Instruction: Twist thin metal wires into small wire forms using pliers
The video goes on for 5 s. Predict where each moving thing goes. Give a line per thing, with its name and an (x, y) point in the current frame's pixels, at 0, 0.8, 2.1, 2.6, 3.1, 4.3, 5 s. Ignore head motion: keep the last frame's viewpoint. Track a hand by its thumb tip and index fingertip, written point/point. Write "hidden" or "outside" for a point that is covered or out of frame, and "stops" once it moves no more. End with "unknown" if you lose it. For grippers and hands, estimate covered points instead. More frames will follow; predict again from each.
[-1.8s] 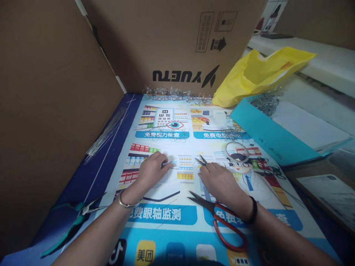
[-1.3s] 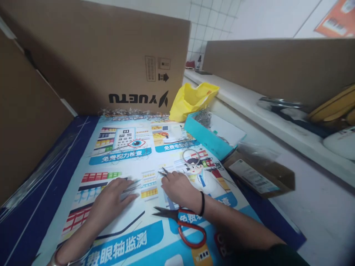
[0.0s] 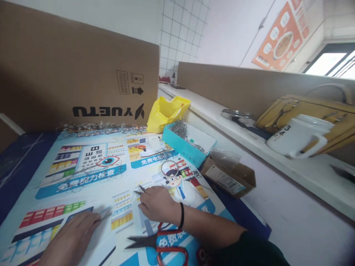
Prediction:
yellow-handled pliers: (145, 194) (151, 201) stops
bunch of thin metal wires: (103, 214) (104, 214) (105, 213) (100, 217) (135, 210) (126, 205) (127, 207)
left hand: (100, 224)/(101, 220) (99, 225)/(100, 220) (100, 228)/(103, 218) (94, 227)/(97, 216) (139, 205)/(142, 202) (126, 204)/(130, 214) (127, 204)/(133, 207)
right hand: (141, 205)/(144, 202) (179, 163)/(181, 163) (180, 161)/(178, 162) (178, 166)/(178, 166) (143, 220)/(142, 218) (175, 153)/(177, 153) (173, 152)/(172, 154)

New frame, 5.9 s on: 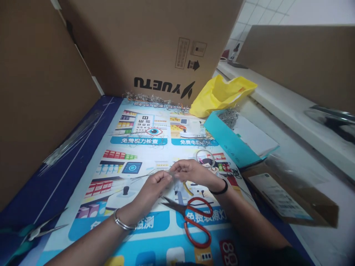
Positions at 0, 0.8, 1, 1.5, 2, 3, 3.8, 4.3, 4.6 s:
bunch of thin metal wires: (168, 174) (168, 173) (169, 174) (170, 177) (169, 176) (157, 169) (161, 173) (158, 176) (156, 173)
left hand: (173, 175)/(169, 184) (171, 174)/(167, 182) (171, 173)/(168, 182) (173, 177)/(170, 184) (170, 174)/(168, 186) (160, 166)/(169, 173) (161, 169)/(166, 166) (157, 167)/(159, 168) (157, 166)/(160, 169)
right hand: (175, 177)/(171, 174) (180, 167)/(179, 170) (179, 169)/(177, 172) (175, 183)/(170, 179) (175, 174)/(176, 179) (178, 172)/(175, 177) (169, 181)/(172, 190) (171, 185)/(168, 193) (179, 160)/(174, 168)

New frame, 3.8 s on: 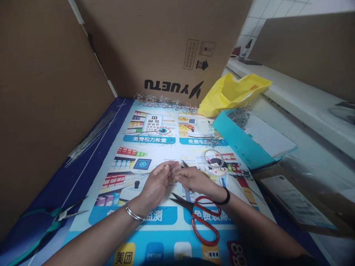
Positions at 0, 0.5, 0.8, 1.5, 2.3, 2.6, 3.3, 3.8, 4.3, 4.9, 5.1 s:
bunch of thin metal wires: (169, 169) (167, 172) (164, 169) (180, 178) (174, 175) (177, 176) stops
left hand: (169, 165)/(174, 163) (166, 164)/(167, 164) (166, 162)/(168, 165) (183, 176)/(180, 185) (179, 173)/(174, 185) (181, 174)/(176, 185) (179, 172)/(180, 181) stops
right hand: (177, 177)/(180, 187) (179, 181)/(176, 188) (187, 158)/(182, 166) (189, 158)/(181, 168) (196, 151)/(193, 159) (184, 168)/(183, 173) (224, 141)/(225, 141) (208, 135)/(209, 130) unknown

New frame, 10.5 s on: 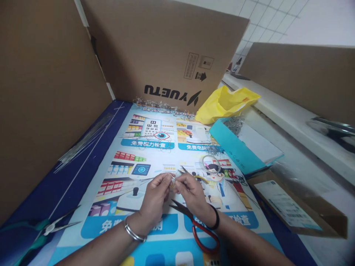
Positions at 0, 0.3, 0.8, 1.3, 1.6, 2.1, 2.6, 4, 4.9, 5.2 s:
bunch of thin metal wires: (171, 178) (172, 178) (170, 177) (169, 178) (169, 179) (168, 188) (169, 184) (169, 188) stops
left hand: (171, 176)/(174, 177) (172, 176)/(174, 178) (169, 173)/(170, 175) (167, 172)/(167, 177) (168, 172)/(170, 178) (164, 169)/(173, 170) (166, 174)/(173, 185) (162, 196)/(164, 196) (162, 196)/(162, 199) (163, 194)/(169, 197)
right hand: (177, 183)/(176, 186) (175, 183)/(176, 188) (175, 182)/(173, 184) (175, 182)/(172, 187) (174, 185)/(173, 193) (174, 183)/(170, 186) (169, 192)/(169, 196) (178, 191)/(174, 196) (174, 191)/(174, 197) (174, 193)/(174, 199)

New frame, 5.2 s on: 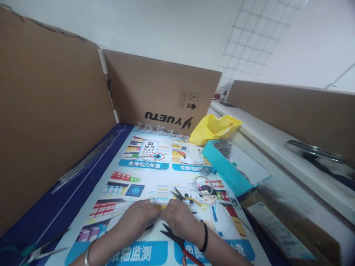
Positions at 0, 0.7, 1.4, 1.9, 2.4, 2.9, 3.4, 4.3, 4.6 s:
bunch of thin metal wires: (161, 210) (161, 206) (162, 209) (165, 216) (163, 211) (151, 207) stops
small twisted wire form: hidden hidden hidden hidden (158, 137) (161, 146) (154, 195) stops
left hand: (154, 216)/(160, 219) (154, 211)/(158, 218) (151, 214)/(157, 217) (159, 221)/(165, 221) (158, 217)/(162, 221) (151, 202)/(151, 208) (149, 202)/(151, 205) (151, 199)/(151, 206) (151, 200)/(149, 208)
right hand: (166, 216)/(166, 223) (166, 214)/(168, 217) (165, 212)/(167, 219) (167, 166)/(170, 170) (157, 145)/(159, 141) (162, 143)/(161, 144) (161, 197)/(162, 197) (155, 209)/(156, 208) (154, 212)/(155, 211)

